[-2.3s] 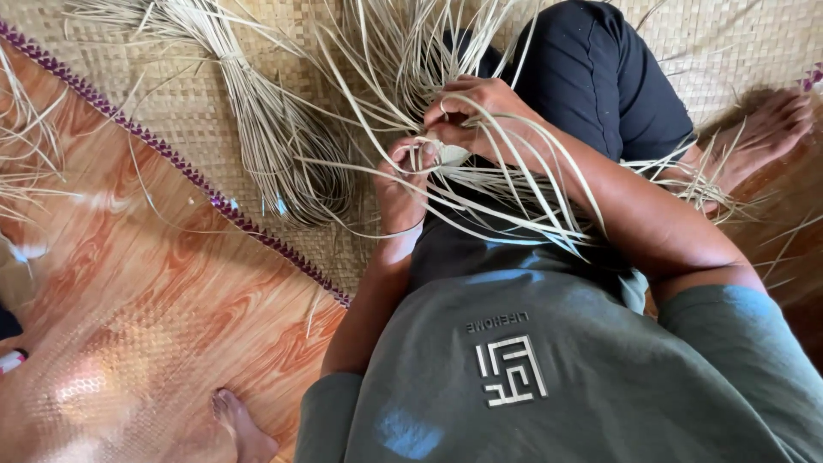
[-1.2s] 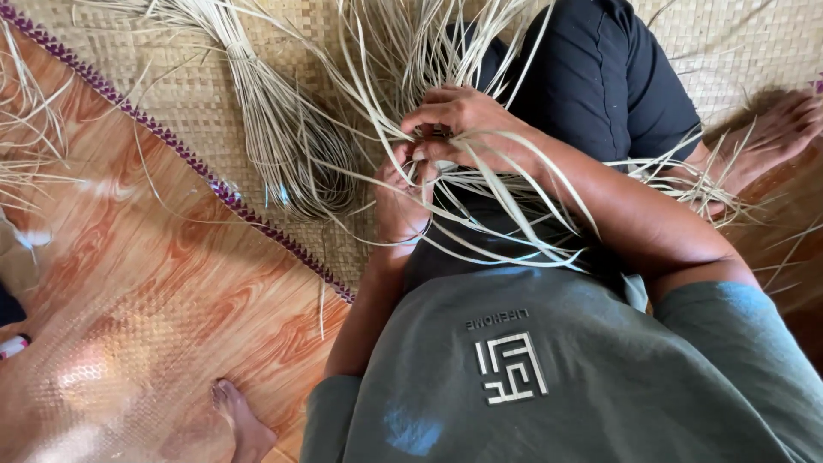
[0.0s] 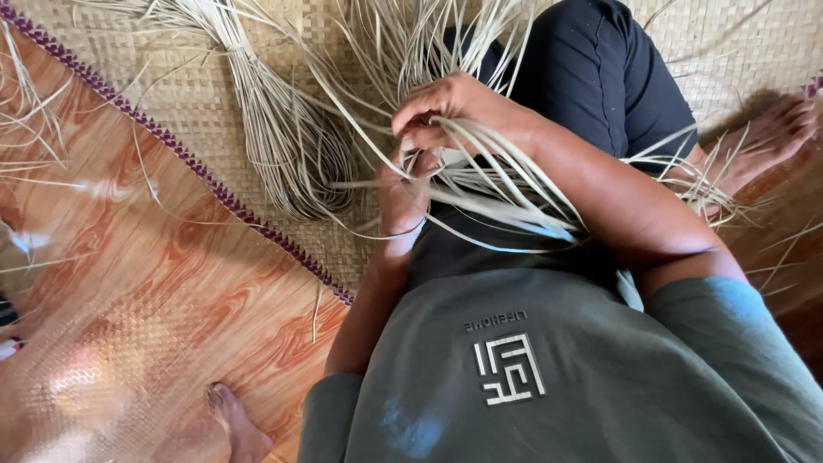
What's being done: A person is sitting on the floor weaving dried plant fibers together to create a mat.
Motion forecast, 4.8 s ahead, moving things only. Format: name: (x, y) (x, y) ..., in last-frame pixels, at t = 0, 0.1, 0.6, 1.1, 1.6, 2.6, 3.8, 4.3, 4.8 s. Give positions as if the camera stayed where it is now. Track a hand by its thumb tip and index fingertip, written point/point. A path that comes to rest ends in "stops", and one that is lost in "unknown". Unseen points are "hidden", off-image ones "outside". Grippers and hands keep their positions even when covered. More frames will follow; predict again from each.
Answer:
partly woven straw piece with loose strands: (445, 152) (447, 153) (447, 147) (452, 146) (449, 148) (451, 139) (462, 151) (455, 139) (460, 139)
left hand: (434, 159)/(428, 137) (432, 160)/(423, 141) (435, 158)/(425, 147) (443, 156)/(439, 158) (444, 157)/(441, 143) (437, 163)/(428, 153) (443, 160)/(436, 146) (432, 159)/(423, 146) (441, 148)/(440, 142)
right hand: (413, 147)/(402, 138) (425, 143)/(422, 139) (439, 158)/(443, 157) (452, 169)/(444, 169) (409, 145)/(388, 136) (449, 165)/(442, 165) (446, 139)/(444, 133) (458, 175)/(465, 173) (469, 175)/(454, 166)

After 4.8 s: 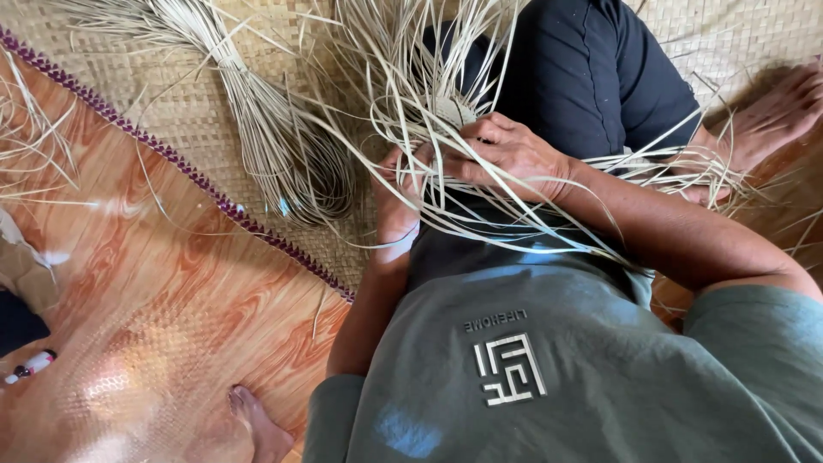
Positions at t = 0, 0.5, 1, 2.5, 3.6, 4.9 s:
right hand: (455, 175)/(441, 166) (448, 123)/(451, 123) (447, 124)/(446, 121) (414, 140)/(411, 125) (452, 170)/(445, 169) (443, 137)/(432, 134)

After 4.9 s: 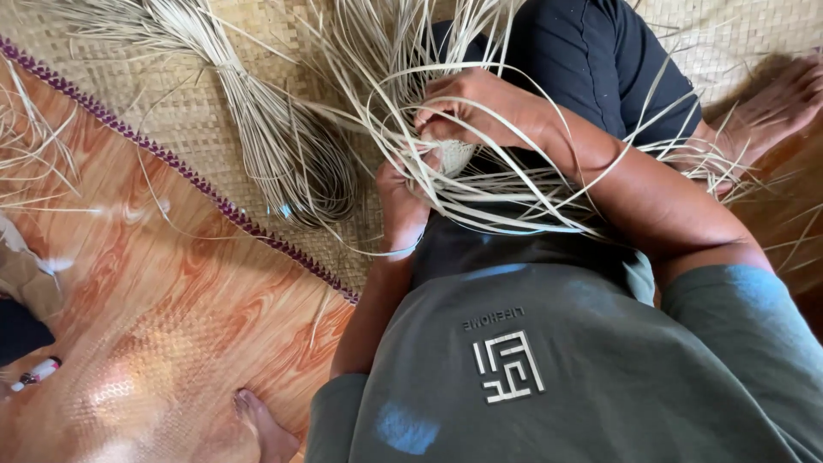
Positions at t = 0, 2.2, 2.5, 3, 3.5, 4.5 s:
partly woven straw piece with loose strands: (451, 152) (429, 113) (424, 126) (435, 127) (411, 145) (426, 138)
left hand: (437, 162)/(431, 147) (422, 110)/(416, 105) (351, 89)/(346, 88) (181, 84)/(195, 94) (369, 86)/(299, 22) (438, 147)/(423, 131)
right hand: (437, 138)/(427, 135) (400, 181)/(400, 159) (443, 232)/(432, 206) (784, 143)/(822, 140) (472, 188)/(464, 178) (417, 127)/(403, 114)

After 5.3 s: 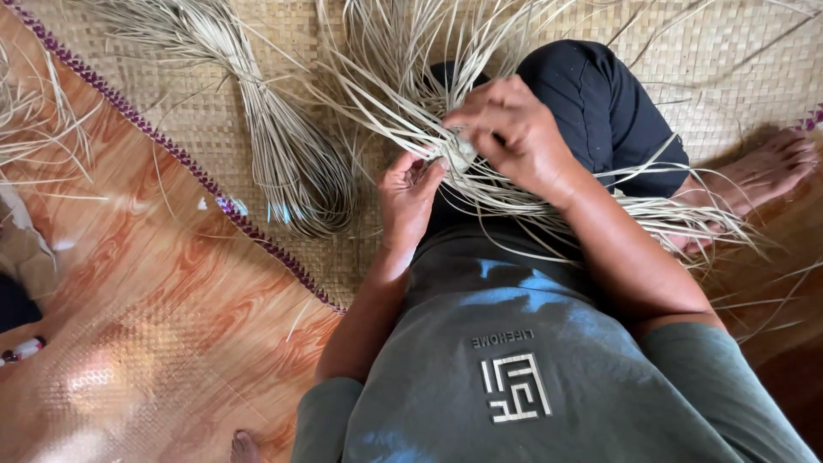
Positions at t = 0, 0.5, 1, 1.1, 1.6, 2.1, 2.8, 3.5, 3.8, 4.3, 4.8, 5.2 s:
partly woven straw piece with loose strands: (457, 152) (457, 152) (453, 146) (454, 147) (442, 138) (445, 139) (447, 147) (453, 154) (445, 156) (444, 145) (440, 140) (441, 138)
left hand: (445, 168)/(438, 148) (450, 166)/(447, 162) (416, 175)/(402, 141) (388, 170)/(384, 144) (385, 131)/(380, 120) (336, 135)/(343, 135) (424, 167)/(421, 160) (438, 156)/(436, 142) (426, 149)/(431, 142) (427, 142)/(424, 133) (403, 138)/(409, 142) (421, 139)/(420, 142)
right hand: (467, 139)/(448, 127) (456, 153)/(443, 139) unknown

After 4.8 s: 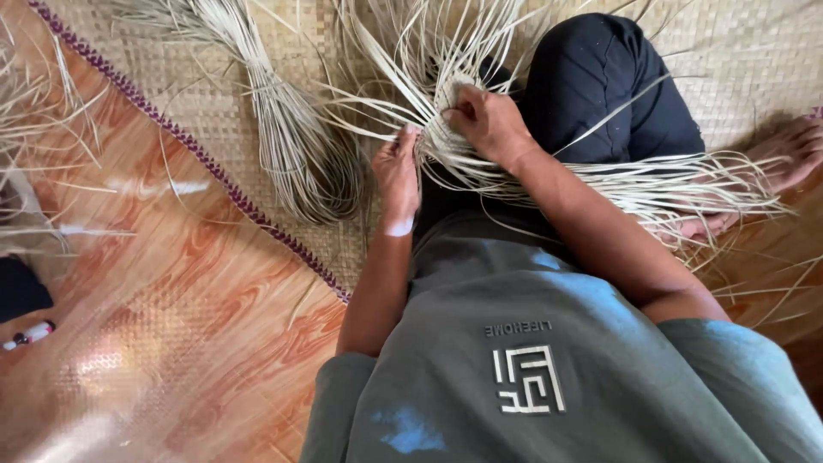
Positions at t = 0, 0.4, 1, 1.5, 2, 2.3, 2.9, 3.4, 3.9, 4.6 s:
partly woven straw piece with loose strands: (447, 126) (449, 124) (482, 119) (502, 129) (506, 132) (507, 134) (519, 133) (533, 125) (516, 131) (483, 149)
left hand: (409, 125)/(415, 129) (428, 126)/(427, 128) (473, 130)/(465, 119) (490, 134)/(487, 120) (493, 142)/(489, 119) (493, 140)/(490, 120) (496, 135)/(494, 121) (474, 137)/(461, 122) (434, 159)/(433, 148) (453, 168)/(451, 169)
right hand: (444, 122)/(460, 114) (446, 122)/(453, 117) (491, 200)/(495, 198) (528, 123)/(512, 121) (483, 125)/(475, 112) (492, 123)/(482, 114) (517, 87)/(508, 81) (526, 122)/(513, 122) (370, 241)/(371, 238) (472, 200)/(455, 153)

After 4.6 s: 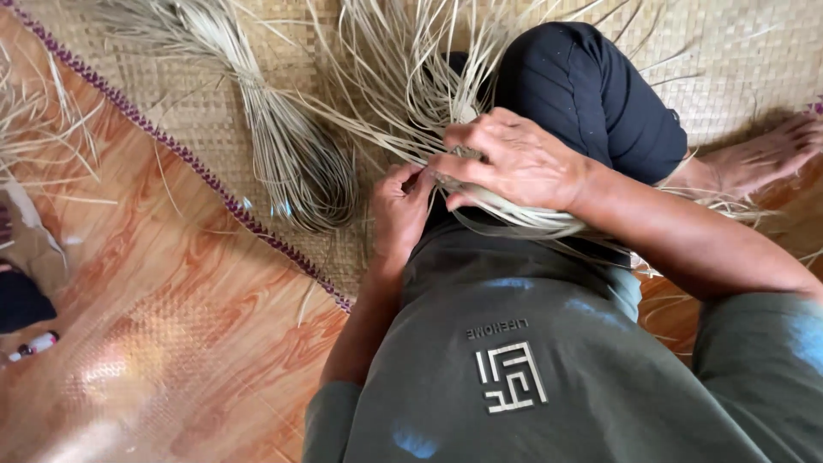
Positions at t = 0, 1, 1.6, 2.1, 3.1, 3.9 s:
left hand: (435, 171)/(435, 173) (429, 175)/(431, 164) (430, 164)/(434, 161) (436, 165)/(433, 159) (442, 156)/(434, 149) (448, 157)/(445, 155)
right hand: (449, 204)/(428, 158) (424, 157)/(424, 159) (440, 182)/(444, 182) (427, 138)/(428, 136) (436, 152)/(440, 150) (441, 146)/(446, 156)

